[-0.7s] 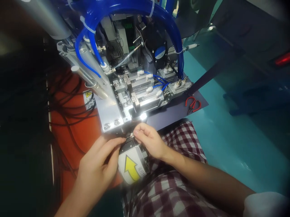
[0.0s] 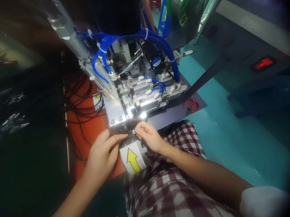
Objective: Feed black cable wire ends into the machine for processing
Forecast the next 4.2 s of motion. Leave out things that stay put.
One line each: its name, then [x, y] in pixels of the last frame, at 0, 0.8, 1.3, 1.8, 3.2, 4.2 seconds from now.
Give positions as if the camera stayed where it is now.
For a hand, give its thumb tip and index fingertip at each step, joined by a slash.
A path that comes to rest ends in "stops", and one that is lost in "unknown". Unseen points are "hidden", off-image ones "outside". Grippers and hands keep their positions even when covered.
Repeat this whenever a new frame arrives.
black cable with stripped wire ends: [130, 134] [114, 141] [113, 143] [105, 128] hidden hidden
left hand: [117, 141]/[125, 137] [101, 155]/[112, 145] [102, 154]/[111, 148] [101, 128]/[103, 127] [127, 155]/[129, 147] [130, 147]/[129, 147]
right hand: [134, 128]/[140, 135] [134, 128]/[140, 134] [161, 142]/[164, 147] [160, 147]/[166, 153] [137, 153]/[137, 155] [135, 149]/[135, 155]

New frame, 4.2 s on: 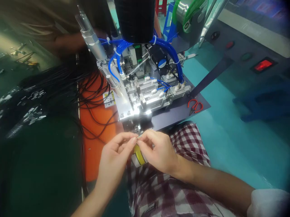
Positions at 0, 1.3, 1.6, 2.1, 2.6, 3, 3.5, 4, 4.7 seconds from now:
left hand: [136, 138]/[135, 140] [135, 140]/[133, 144] [135, 141]/[133, 144] [138, 144]/[135, 148] [135, 139]/[133, 145] [132, 138]/[130, 144] [132, 139]/[131, 144] [134, 140]/[132, 145] [137, 140]/[134, 145]
right hand: [141, 141]/[141, 146] [136, 144]/[139, 145] [135, 142]/[141, 144] [140, 141]/[142, 143] [136, 139]/[140, 141] [130, 142]/[136, 141] [135, 140]/[138, 144] [136, 140]/[139, 143] [136, 137]/[139, 141]

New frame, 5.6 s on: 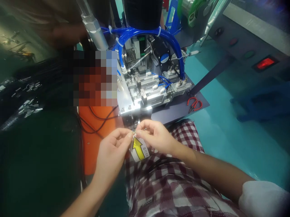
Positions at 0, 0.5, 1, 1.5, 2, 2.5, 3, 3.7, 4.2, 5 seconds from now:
black cable with stripped wire ends: [134, 133] [134, 132] [139, 126] [142, 124] [139, 122] stops
left hand: [135, 132]/[131, 138] [136, 134]/[133, 139] [139, 129]/[137, 132] [136, 131]/[141, 126] [131, 128]/[138, 123] stops
right hand: [136, 133]/[138, 136] [135, 132]/[141, 136] [140, 124]/[145, 129] [144, 121]/[148, 127] [140, 119]/[145, 124] stops

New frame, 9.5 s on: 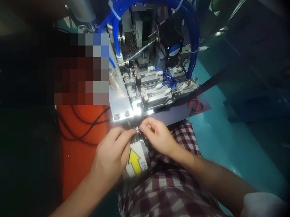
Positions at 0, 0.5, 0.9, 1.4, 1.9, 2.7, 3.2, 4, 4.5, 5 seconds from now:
left hand: [128, 137]/[134, 132] [128, 137]/[134, 132] [127, 137]/[134, 133] [126, 138]/[133, 132] [125, 137]/[133, 132] [126, 139]/[133, 133] [123, 139]/[133, 133] [124, 138]/[133, 133] [124, 138]/[132, 133] [120, 139]/[130, 133]
right hand: [140, 127]/[143, 132] [139, 125]/[143, 132] [139, 126]/[142, 131] [147, 124]/[148, 128] [142, 132]/[143, 137] [143, 127]/[143, 130] [139, 128]/[142, 130] [137, 126]/[139, 130] [139, 124]/[143, 132] [141, 125]/[143, 131]

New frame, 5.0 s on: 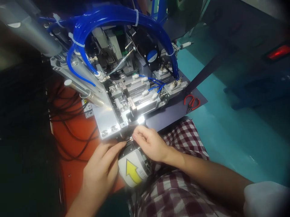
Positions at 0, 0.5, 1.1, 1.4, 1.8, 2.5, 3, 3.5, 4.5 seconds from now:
black cable with stripped wire ends: [128, 141] [129, 141] [129, 141] [129, 141] [129, 141] [118, 147] [102, 156] [101, 160] hidden
left hand: [116, 152]/[125, 144] [114, 153]/[124, 145] [113, 154]/[124, 144] [114, 154]/[124, 145] [115, 154]/[124, 145] [111, 155]/[115, 149] [80, 174]/[95, 162] [83, 179]/[96, 163] outside
right hand: [134, 135]/[137, 141] [135, 130]/[137, 140] [137, 130]/[137, 141] [135, 135]/[137, 139] [134, 133]/[137, 142] [133, 135]/[137, 141] [132, 135]/[137, 140] [163, 145]/[165, 149] [164, 174]/[169, 174]

